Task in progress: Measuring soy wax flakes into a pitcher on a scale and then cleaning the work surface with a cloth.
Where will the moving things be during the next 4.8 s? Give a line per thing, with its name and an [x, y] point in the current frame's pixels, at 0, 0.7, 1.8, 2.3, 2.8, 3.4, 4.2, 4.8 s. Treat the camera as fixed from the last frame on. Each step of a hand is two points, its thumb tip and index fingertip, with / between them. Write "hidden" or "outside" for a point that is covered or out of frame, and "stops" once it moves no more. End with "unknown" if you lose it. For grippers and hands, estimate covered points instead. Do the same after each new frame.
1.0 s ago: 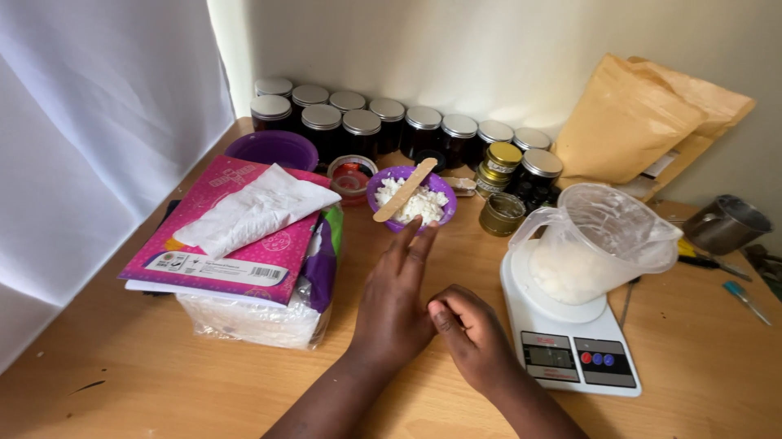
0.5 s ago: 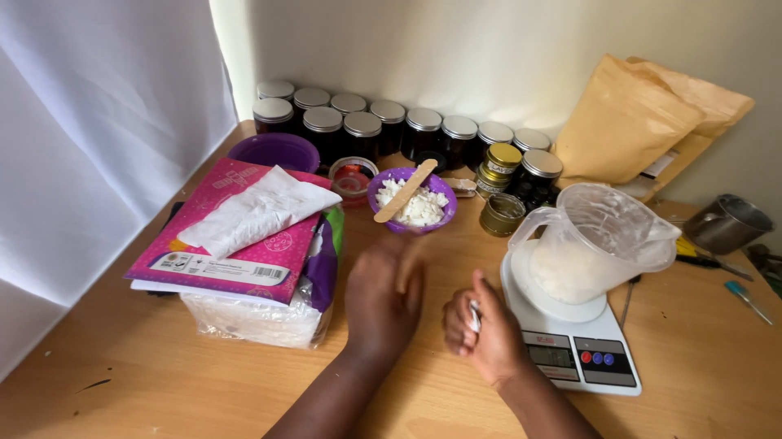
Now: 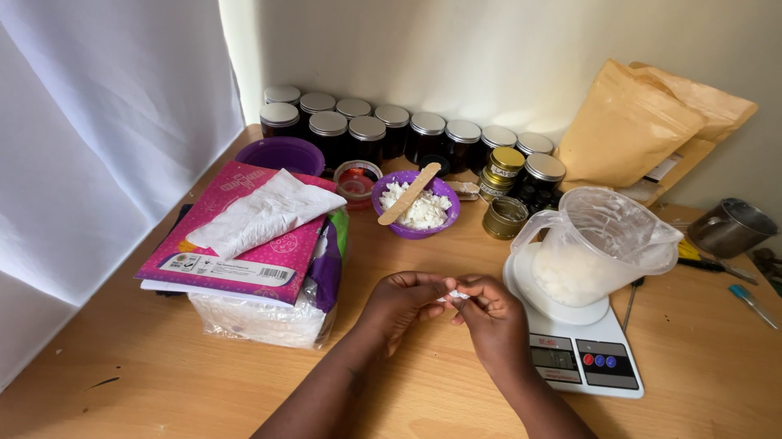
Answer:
purple bowl of wax flakes: [415, 205] [415, 205] [415, 205] [415, 205] [413, 201] [415, 177] [385, 123] [391, 132]
wooden craft stick: [409, 194] [409, 194] [409, 194] [409, 194] [407, 191] [407, 165] [377, 107] [383, 116]
small white wiping cloth: [455, 296] [446, 286] [459, 285] [419, 250] [421, 275] [450, 255] [413, 199] hidden
left hand: [453, 286]/[451, 282] [440, 284]/[439, 272] [385, 280]/[410, 254] [408, 263]/[402, 250] [405, 224]/[392, 231] [379, 198]/[382, 206] [362, 142]/[345, 144] [362, 157]/[353, 149]
right hand: [452, 297]/[455, 293] [449, 293]/[453, 293] [459, 293]/[466, 265] [436, 259]/[425, 264] [438, 276]/[434, 294] [461, 268]/[447, 264] [418, 205]/[411, 201] [382, 226]/[386, 229]

